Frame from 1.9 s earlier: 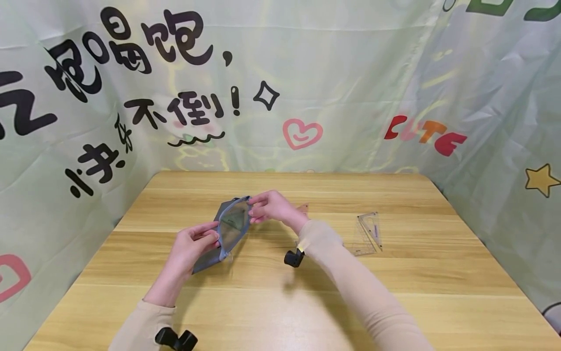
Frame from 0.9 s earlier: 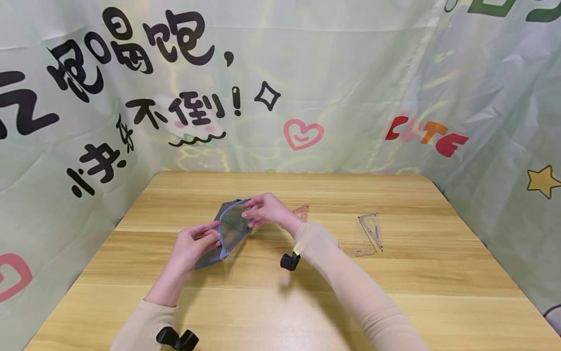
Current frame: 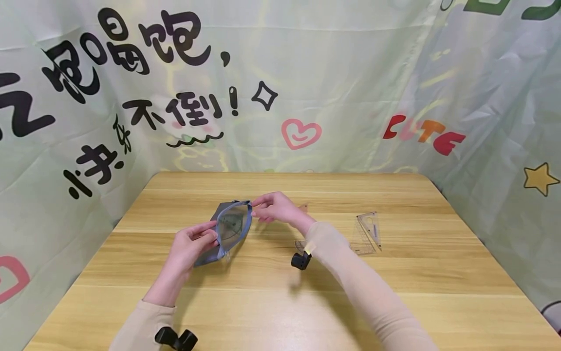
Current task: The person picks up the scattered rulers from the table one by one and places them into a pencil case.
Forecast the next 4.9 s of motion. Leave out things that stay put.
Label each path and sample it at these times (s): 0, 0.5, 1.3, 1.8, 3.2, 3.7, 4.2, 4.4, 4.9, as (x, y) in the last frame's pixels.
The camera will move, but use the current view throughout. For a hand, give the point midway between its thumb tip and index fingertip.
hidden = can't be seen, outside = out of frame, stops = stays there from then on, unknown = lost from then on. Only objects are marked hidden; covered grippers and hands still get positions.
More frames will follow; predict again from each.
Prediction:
right hand: (256, 210) (264, 209) (283, 211) (292, 211) (323, 207) (336, 206) (345, 209) (350, 209) (359, 209)

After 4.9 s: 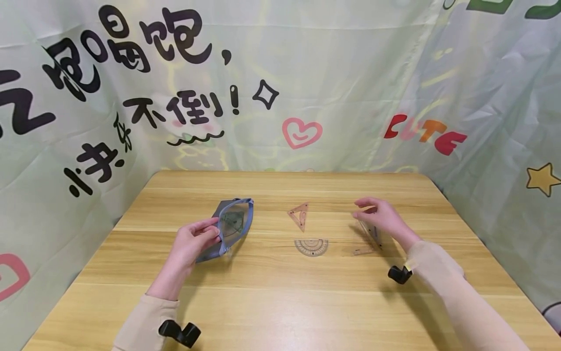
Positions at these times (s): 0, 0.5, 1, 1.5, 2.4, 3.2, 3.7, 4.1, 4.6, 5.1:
right hand: (360, 209) (367, 212) (371, 215) (376, 218) (380, 220) stops

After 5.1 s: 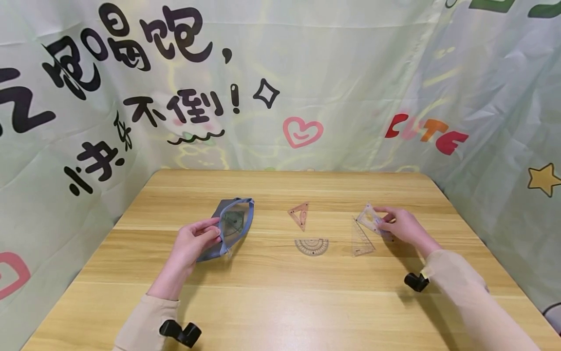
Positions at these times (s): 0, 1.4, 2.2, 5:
clear bluish triangle ruler: (372, 220) (358, 204) (340, 198) (270, 210)
right hand: (382, 217) (369, 201) (351, 195) (281, 208)

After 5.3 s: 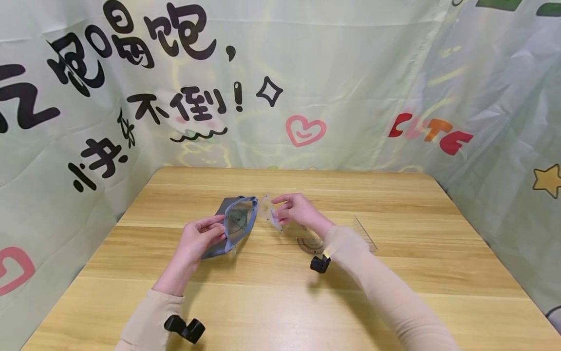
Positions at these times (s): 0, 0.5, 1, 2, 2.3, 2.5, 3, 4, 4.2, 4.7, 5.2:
clear bluish triangle ruler: (270, 212) (264, 216) (254, 216) (246, 219) (245, 219) (245, 219) (243, 220) (239, 221) (240, 221) hidden hidden
right hand: (278, 210) (270, 213) (265, 215) (256, 215) (254, 215) (254, 215) (250, 216) (246, 218) (248, 220) (253, 220) (256, 218)

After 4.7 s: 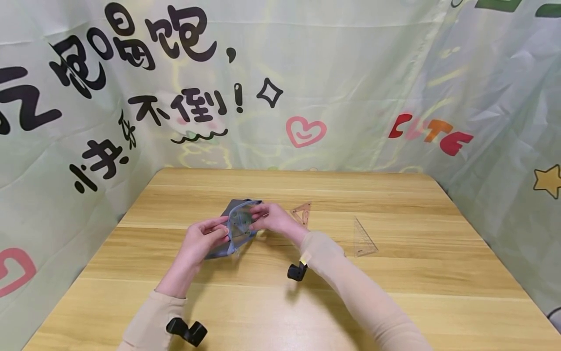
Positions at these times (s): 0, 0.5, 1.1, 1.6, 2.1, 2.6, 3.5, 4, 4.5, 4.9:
right hand: (253, 221) (257, 219) (267, 219) (280, 219) (292, 218) (299, 220) (313, 223) (317, 227) (319, 231) (318, 236)

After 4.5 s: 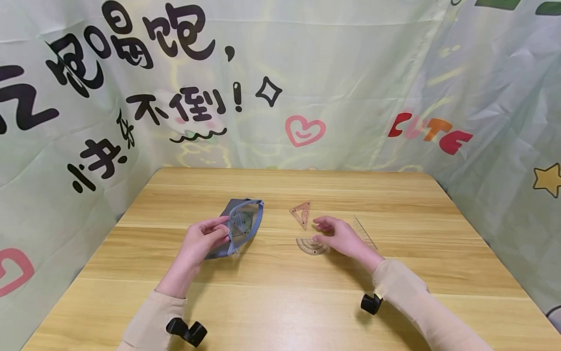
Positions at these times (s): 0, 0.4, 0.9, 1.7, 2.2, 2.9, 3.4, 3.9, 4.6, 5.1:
right hand: (318, 230) (318, 235) (318, 240) (319, 246) (320, 248) (321, 248) (321, 248) (321, 246) (322, 243) (321, 239)

